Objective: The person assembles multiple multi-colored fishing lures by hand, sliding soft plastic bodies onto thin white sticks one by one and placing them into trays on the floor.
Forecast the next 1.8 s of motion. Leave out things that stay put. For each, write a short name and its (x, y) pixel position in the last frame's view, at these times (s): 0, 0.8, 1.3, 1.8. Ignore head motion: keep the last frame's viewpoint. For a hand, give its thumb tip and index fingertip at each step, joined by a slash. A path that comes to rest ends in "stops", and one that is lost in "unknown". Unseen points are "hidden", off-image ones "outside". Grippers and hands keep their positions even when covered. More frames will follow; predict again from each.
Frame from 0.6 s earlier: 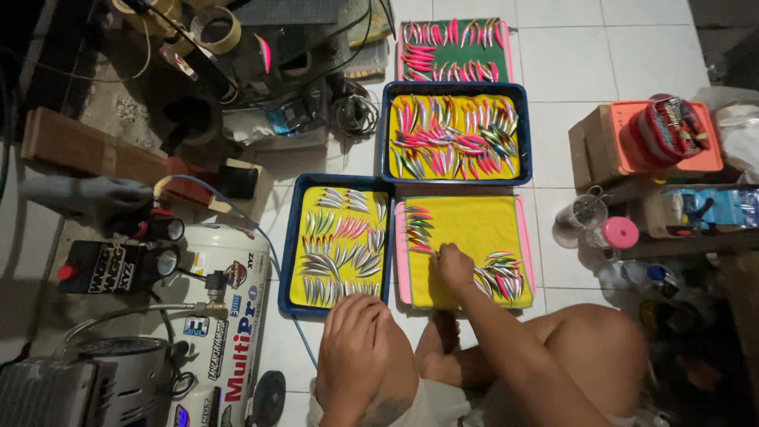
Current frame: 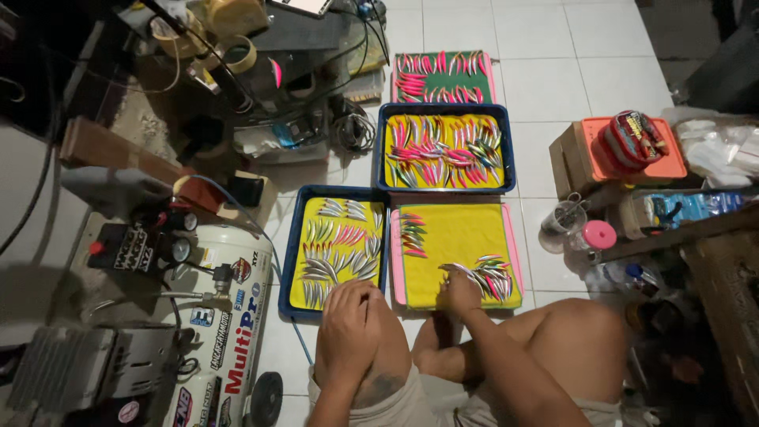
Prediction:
pink fishing lure: (451, 269) (470, 346) (475, 400) (472, 363)
left hand: (374, 292)/(375, 292) (359, 317)/(358, 315) (360, 313)/(358, 312) (372, 316)/(370, 315)
right hand: (446, 280)/(440, 268) (459, 353)/(463, 347) (478, 393)/(476, 405) (479, 351)/(480, 363)

